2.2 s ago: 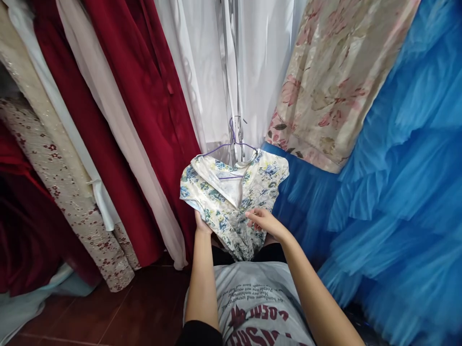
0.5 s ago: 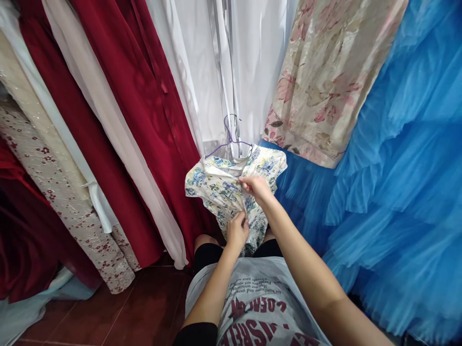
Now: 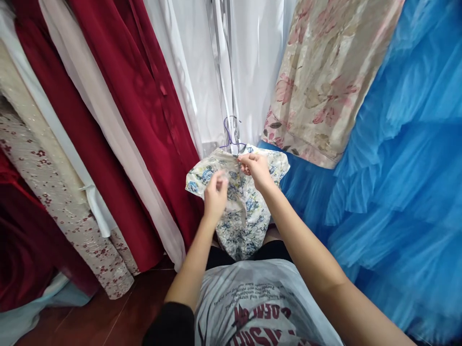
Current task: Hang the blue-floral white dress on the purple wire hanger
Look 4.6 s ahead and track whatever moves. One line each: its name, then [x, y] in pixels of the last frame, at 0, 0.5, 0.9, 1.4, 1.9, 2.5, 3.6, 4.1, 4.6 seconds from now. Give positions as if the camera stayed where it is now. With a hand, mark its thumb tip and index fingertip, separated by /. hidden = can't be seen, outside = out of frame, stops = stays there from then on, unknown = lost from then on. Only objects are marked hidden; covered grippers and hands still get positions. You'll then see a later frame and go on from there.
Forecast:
blue-floral white dress: [238, 200] [236, 200] [237, 197] [255, 212] [267, 220] [243, 195] [242, 194] [187, 233] [238, 197]
purple wire hanger: [232, 146] [232, 146] [232, 146] [232, 146] [232, 146] [232, 146] [229, 138] [181, 180] [253, 150]
left hand: [229, 182]/[229, 175] [201, 144]/[204, 149] [189, 185]/[194, 187] [242, 184]/[244, 187] unknown
right hand: [238, 158]/[240, 162] [237, 175]/[241, 180] [233, 188]/[235, 195] [264, 183]/[255, 191] [261, 195]/[260, 192] [251, 145]/[253, 146] [268, 139]/[268, 144] [235, 195]/[227, 156] [270, 175]/[278, 155]

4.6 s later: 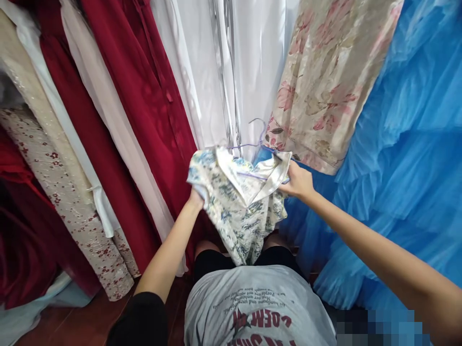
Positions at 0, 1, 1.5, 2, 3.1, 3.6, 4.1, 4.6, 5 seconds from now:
blue-floral white dress: [240, 202] [246, 202] [248, 201] [247, 200] [244, 199] [245, 202] [257, 202] [261, 207] [264, 217]
purple wire hanger: [254, 156] [244, 161] stops
right hand: [271, 180]/[279, 161] [241, 217]/[243, 214] [246, 218]/[247, 218] [253, 213]/[253, 210] [253, 160]/[256, 164] [249, 171]/[257, 174] [257, 185]/[263, 191] [269, 216]/[270, 211] [250, 215]/[248, 214]

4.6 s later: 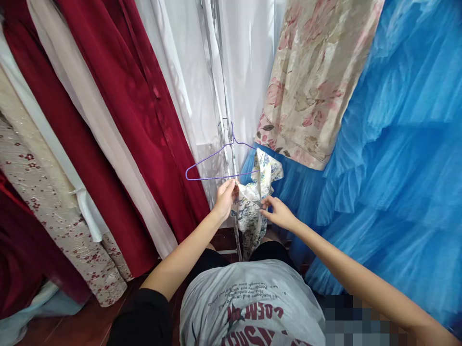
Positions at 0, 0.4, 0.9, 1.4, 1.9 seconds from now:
blue-floral white dress: [254, 204] [256, 214] [272, 245] [233, 214] [227, 210]
left hand: [237, 180]/[239, 184] [252, 195]/[263, 197] [253, 228]/[241, 238] [199, 202]/[195, 205] [202, 174]/[198, 176]
right hand: [262, 212]/[263, 208] [243, 212]/[240, 211] [279, 246]/[285, 250] [257, 177]/[250, 160] [254, 180]/[250, 181]

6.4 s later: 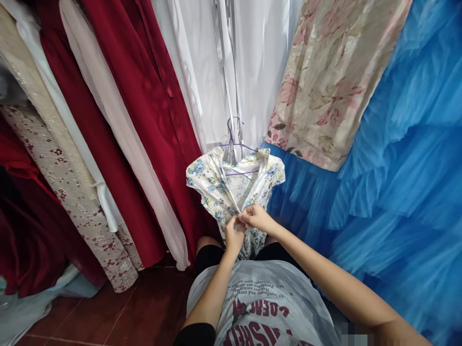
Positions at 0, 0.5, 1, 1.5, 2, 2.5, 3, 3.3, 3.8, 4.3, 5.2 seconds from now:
blue-floral white dress: [237, 197] [239, 195] [240, 201] [237, 196] [251, 200] [257, 225] [268, 217] [272, 205] [246, 203] [236, 197] [236, 195]
purple wire hanger: [235, 154] [235, 154] [235, 154] [235, 154] [235, 154] [235, 154] [235, 154] [235, 154] [235, 154] [235, 154] [206, 160]
left hand: [242, 222]/[241, 221] [248, 232]/[250, 233] [236, 156]/[241, 156] [196, 142]/[199, 142] [206, 184]/[208, 185] [261, 189]/[262, 187] [251, 218]/[246, 219] [238, 209]/[229, 212] [217, 193]/[211, 196] [189, 160]/[193, 158] [211, 154]/[210, 159]
right hand: [239, 216]/[244, 222] [237, 155]/[240, 157] [237, 157]/[245, 164] [240, 179]/[248, 184] [253, 189]/[255, 196] [250, 197]/[251, 202] [277, 188]/[277, 186] [291, 163]/[295, 163] [255, 157]/[254, 155] [260, 154]/[254, 152] [242, 142]/[239, 155]

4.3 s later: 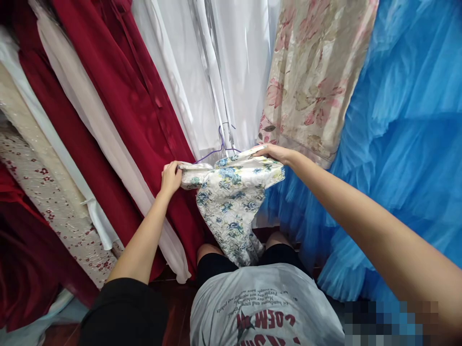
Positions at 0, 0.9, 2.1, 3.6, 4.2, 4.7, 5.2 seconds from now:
blue-floral white dress: [232, 202] [231, 200] [242, 195] [241, 194] [244, 196] [244, 196] [239, 191]
purple wire hanger: [222, 154] [196, 168] [245, 143] [234, 157] stops
left hand: [182, 168]/[185, 166] [204, 161]/[202, 165] [192, 176]/[207, 177] [252, 225]/[248, 232] [254, 224]/[250, 230] [252, 230]/[249, 237] [264, 240]/[263, 246]
right hand: [252, 157]/[246, 155] [231, 147]/[229, 161] [282, 161]/[289, 159] [250, 204]/[255, 206] [251, 215]/[249, 213] [253, 202]/[254, 203] [250, 151]/[250, 148]

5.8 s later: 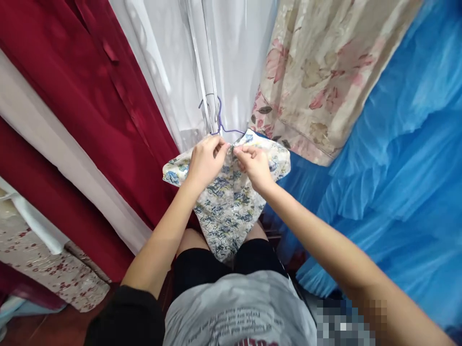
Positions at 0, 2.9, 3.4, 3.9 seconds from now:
blue-floral white dress: [228, 194] hidden hidden [253, 230]

